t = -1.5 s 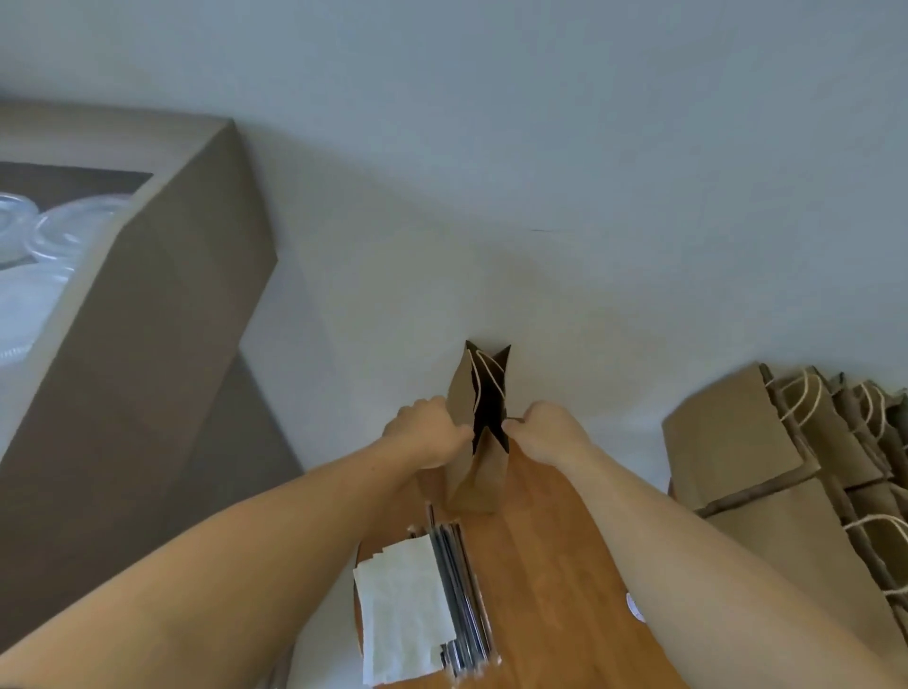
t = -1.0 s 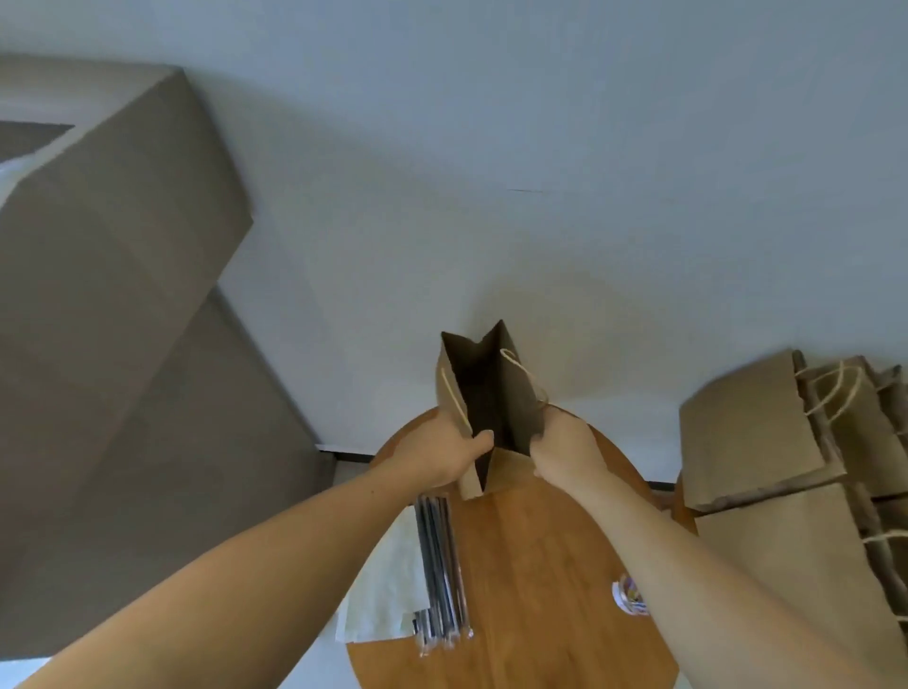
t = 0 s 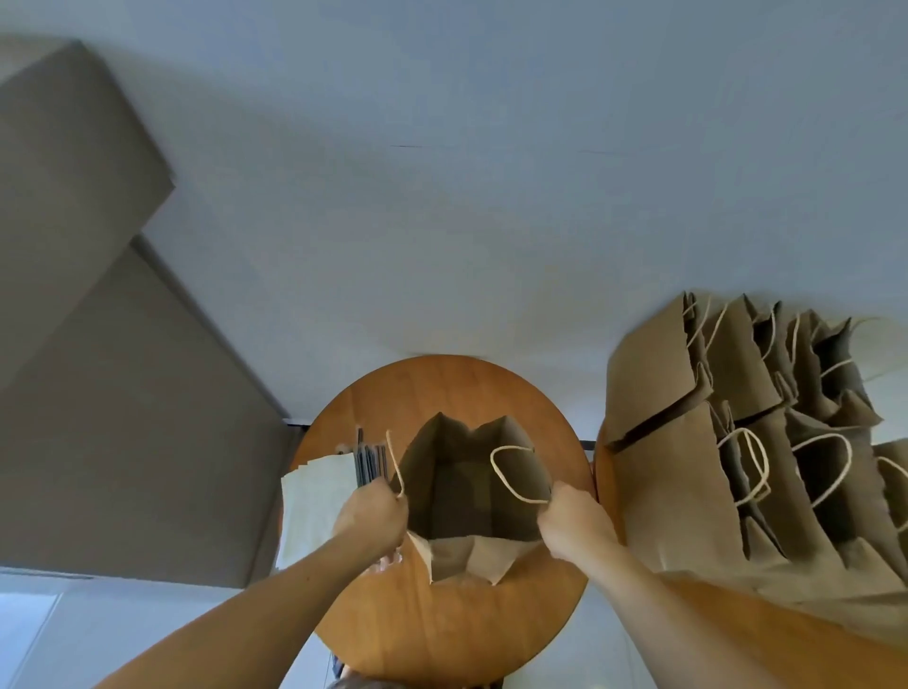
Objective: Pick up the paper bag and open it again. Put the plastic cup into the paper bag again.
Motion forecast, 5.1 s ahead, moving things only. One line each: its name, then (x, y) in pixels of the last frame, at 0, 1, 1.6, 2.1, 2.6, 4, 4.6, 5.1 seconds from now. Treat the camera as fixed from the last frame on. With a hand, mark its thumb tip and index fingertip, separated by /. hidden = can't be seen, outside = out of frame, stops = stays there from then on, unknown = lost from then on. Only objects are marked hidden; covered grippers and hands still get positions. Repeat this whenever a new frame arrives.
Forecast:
brown paper bag: (471, 497) (425, 507) hidden hidden hidden (471, 509) (468, 502) (476, 505)
clear lidded plastic cup: hidden outside outside outside outside (464, 431) (446, 506) (452, 508)
left hand: (398, 491)/(396, 503) (222, 319)/(200, 252) outside outside outside (416, 491)/(422, 514) (416, 508)/(418, 509) (427, 506)/(429, 506)
right hand: (540, 501)/(539, 504) (305, 329)/(314, 283) outside outside outside (454, 473)/(452, 383) (455, 524)/(445, 466) (454, 529)/(455, 469)

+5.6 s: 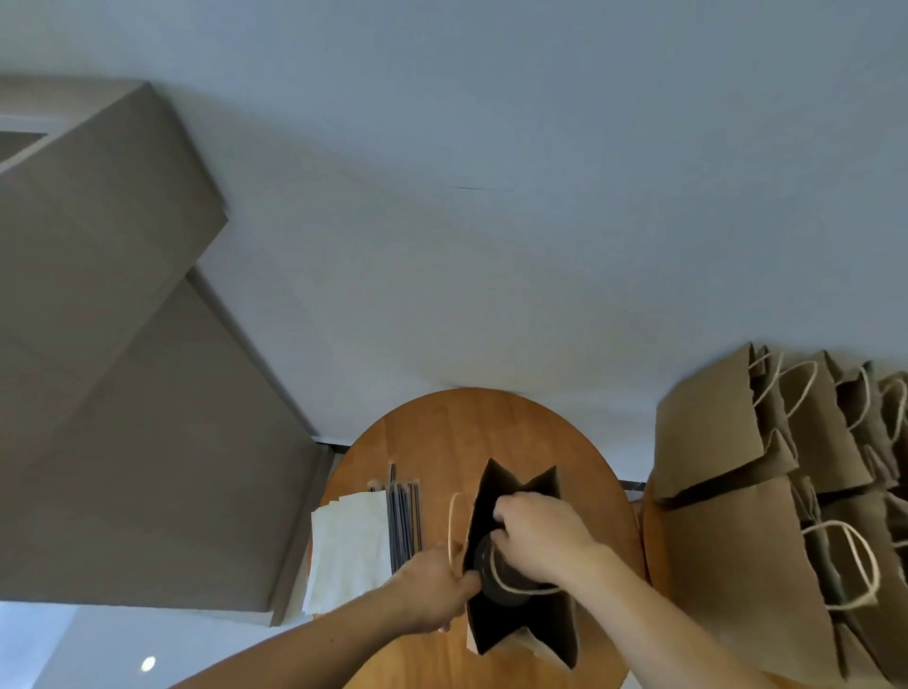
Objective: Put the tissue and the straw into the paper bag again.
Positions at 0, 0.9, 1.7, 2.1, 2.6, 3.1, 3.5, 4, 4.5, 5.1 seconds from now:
brown paper bag: (521, 568) (516, 566) (516, 566) (516, 566) (516, 566) (516, 566) (516, 566) (516, 566) (517, 574) (527, 590)
white tissue: (349, 548) (339, 542) (354, 526) (341, 544) (344, 546) (366, 468) (398, 416) (489, 419) (520, 410) (518, 496)
wrapped black straw: hidden hidden hidden hidden (412, 536) (372, 482) (401, 427) (491, 423) (518, 415) (518, 476)
left hand: (486, 575)/(480, 576) (309, 533)/(315, 530) (330, 527)/(324, 524) (336, 535)/(336, 534) (336, 527)/(339, 524) (366, 468)/(377, 463) (406, 408)/(415, 404) (487, 402)/(497, 395) (517, 614)/(494, 547) (471, 555)/(465, 550)
right hand: (490, 525)/(493, 524) (359, 541)/(383, 537) (360, 537)/(362, 536) (382, 540)/(386, 541) (414, 543)/(408, 544) (378, 496)/(371, 499) (398, 434)/(414, 413) (488, 427)/(494, 417) (514, 422)/(521, 422) (525, 506)/(530, 504)

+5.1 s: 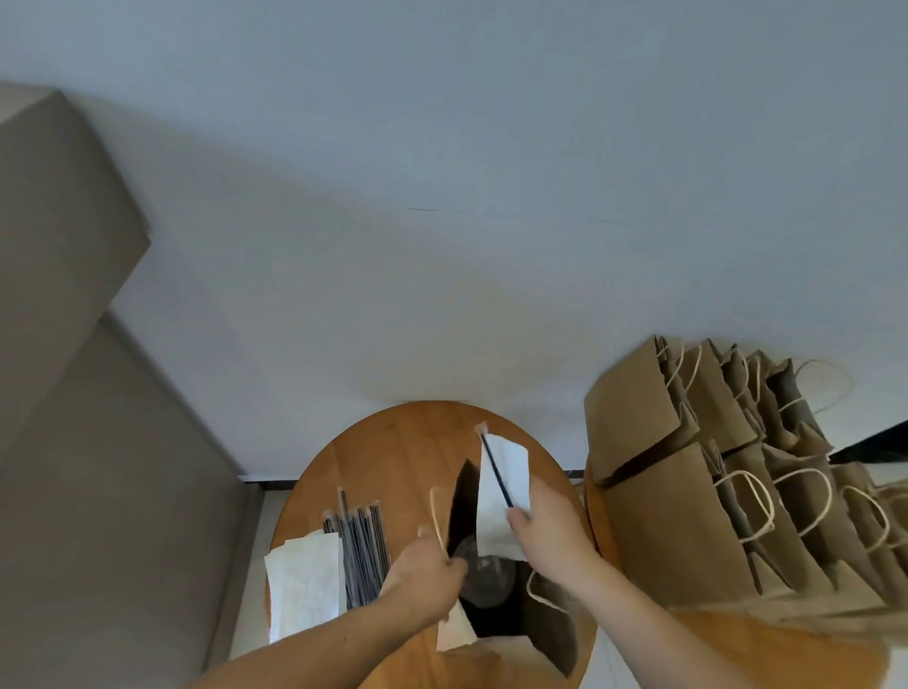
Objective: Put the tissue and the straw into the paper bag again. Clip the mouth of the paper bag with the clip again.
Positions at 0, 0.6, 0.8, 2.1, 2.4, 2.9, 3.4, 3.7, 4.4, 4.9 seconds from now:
brown paper bag: (508, 585) (502, 579) (497, 580) (501, 576) (485, 571) (489, 553) (495, 561) (510, 577) (498, 589) (495, 585)
white tissue: (502, 494) (479, 573) (474, 582) (529, 600) (529, 600) (529, 600) hidden hidden hidden hidden
wrapped black straw: (498, 476) (483, 574) (482, 585) (495, 591) (495, 591) (495, 591) hidden hidden hidden hidden
left hand: (460, 561)/(451, 557) (459, 588)/(441, 553) (453, 591)/(440, 559) (499, 612)/(457, 573) (489, 679)/(467, 626) (507, 636)/(481, 663) (530, 596)/(494, 585) (484, 597)/(481, 609) (490, 583)/(478, 594) (486, 590)/(484, 586)
right hand: (507, 503)/(511, 501) (488, 578)/(482, 577) (488, 577)/(483, 574) (572, 583)/(550, 553) outside/(538, 611) (510, 635)/(536, 639) outside/(510, 600) (551, 563)/(553, 497) (566, 538)/(567, 539) (560, 558)/(555, 562)

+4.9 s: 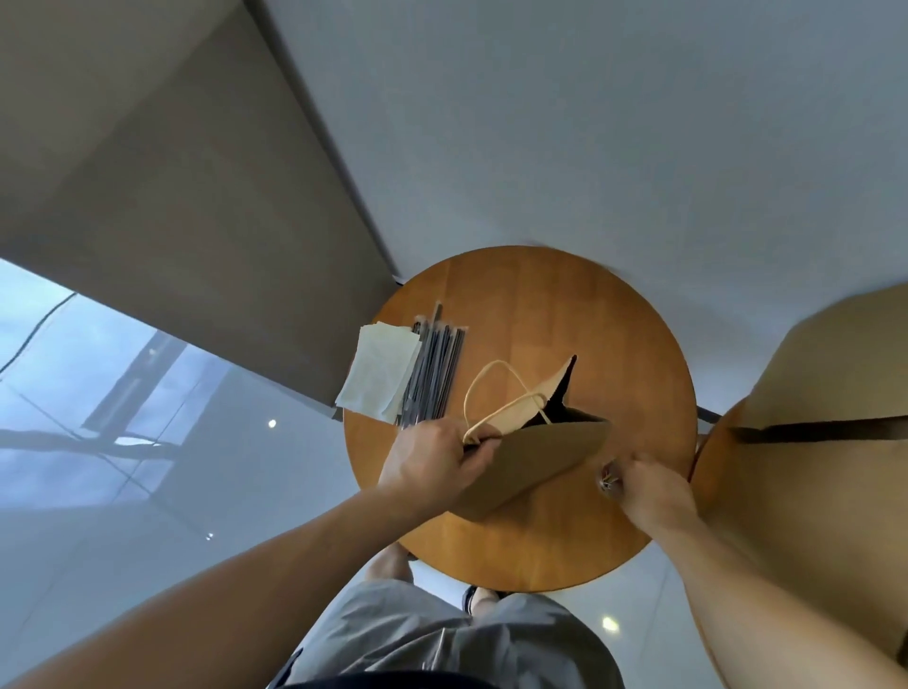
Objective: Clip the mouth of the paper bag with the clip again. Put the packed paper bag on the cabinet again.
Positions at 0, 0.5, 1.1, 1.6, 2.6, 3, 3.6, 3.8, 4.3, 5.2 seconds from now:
brown paper bag: (525, 448) (523, 442) (534, 434) (528, 441) (526, 446) (521, 447) (530, 436) (529, 426) (444, 337) outside
paper clip: hidden hidden (599, 445) (505, 418) hidden hidden outside stops
left hand: (491, 434)/(496, 433) (492, 433)/(497, 430) (492, 431)/(495, 430) (493, 430)/(481, 437) (493, 423)/(493, 424) (492, 421)/(483, 432) (434, 458)/(433, 461) (414, 446)/(420, 451) (44, 472)/(41, 497) unknown
right hand: (624, 472)/(618, 474) (631, 472)/(624, 467) (599, 451)/(594, 447) (502, 424)/(488, 415) (505, 419)/(493, 415) (501, 420)/(488, 411) (573, 404)/(564, 396) (562, 399)/(560, 403) (307, 354)/(320, 343) unknown

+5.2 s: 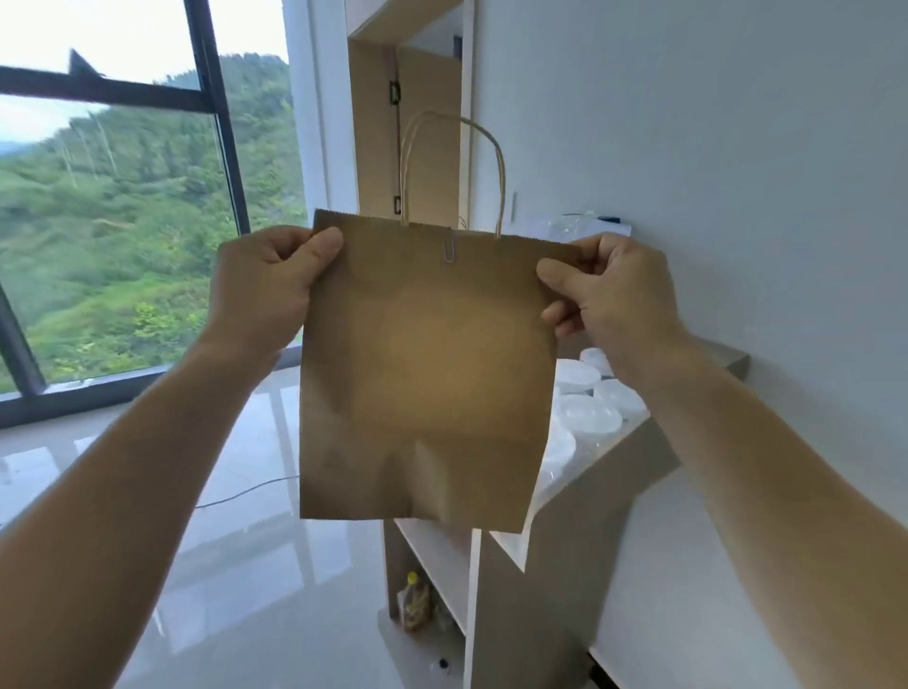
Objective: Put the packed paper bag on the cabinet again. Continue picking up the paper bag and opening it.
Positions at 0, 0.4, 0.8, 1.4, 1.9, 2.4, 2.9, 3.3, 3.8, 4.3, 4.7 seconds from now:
brown paper bag: (428, 369) (428, 289) (450, 307) (464, 314) (474, 314) (478, 306) stops
left hand: (340, 228)/(345, 245) (366, 191)/(370, 202) (412, 246)/(412, 256) (442, 268)/(439, 280) (448, 272)/(448, 277) (524, 303)/(523, 281) (830, 446)/(845, 389) outside outside outside outside
right hand: (540, 263)/(550, 263) (509, 208)/(505, 206) (507, 247)/(504, 247) (506, 257)/(500, 259) (507, 258)/(516, 256) (552, 296)/(574, 284) outside outside unknown

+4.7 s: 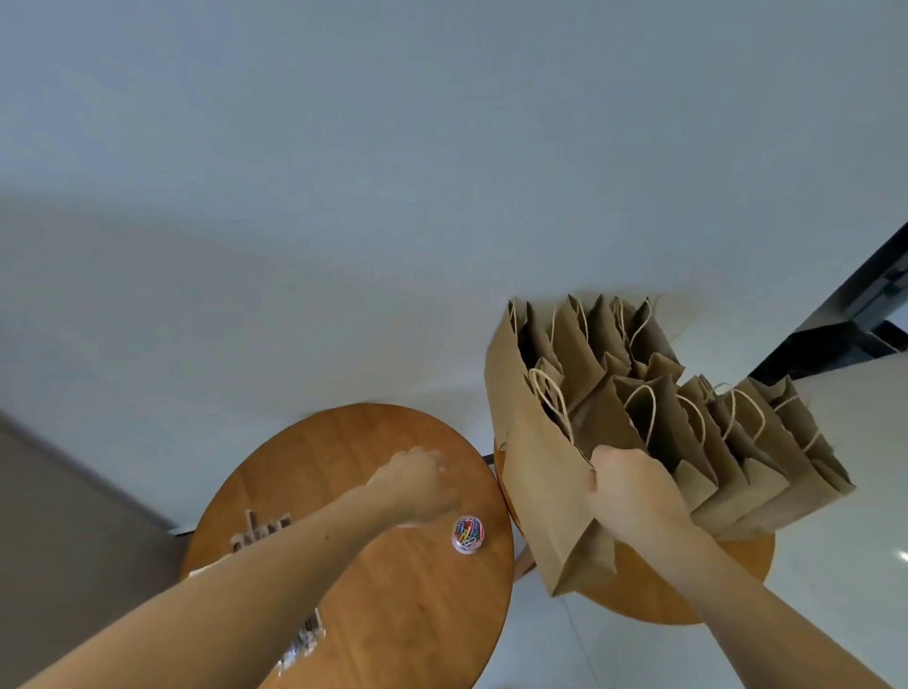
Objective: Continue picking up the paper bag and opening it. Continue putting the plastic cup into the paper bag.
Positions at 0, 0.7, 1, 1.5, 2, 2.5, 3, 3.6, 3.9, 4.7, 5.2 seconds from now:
brown paper bag: (556, 486) (300, 540) (318, 517) (340, 496) (322, 507) outside stops
clear lidded plastic cup: outside outside outside outside outside outside outside outside outside outside (116, 300)
left hand: (456, 493)/(447, 461) (347, 539)/(328, 521) (363, 523)/(341, 511) (340, 528)/(330, 539) (340, 533)/(330, 546) (267, 476)/(264, 442) outside unknown
right hand: (584, 471)/(592, 477) (356, 560)/(388, 571) (363, 533)/(380, 540) (394, 501)/(407, 511) (397, 512)/(410, 507) (335, 452)/(335, 408) outside outside outside unknown

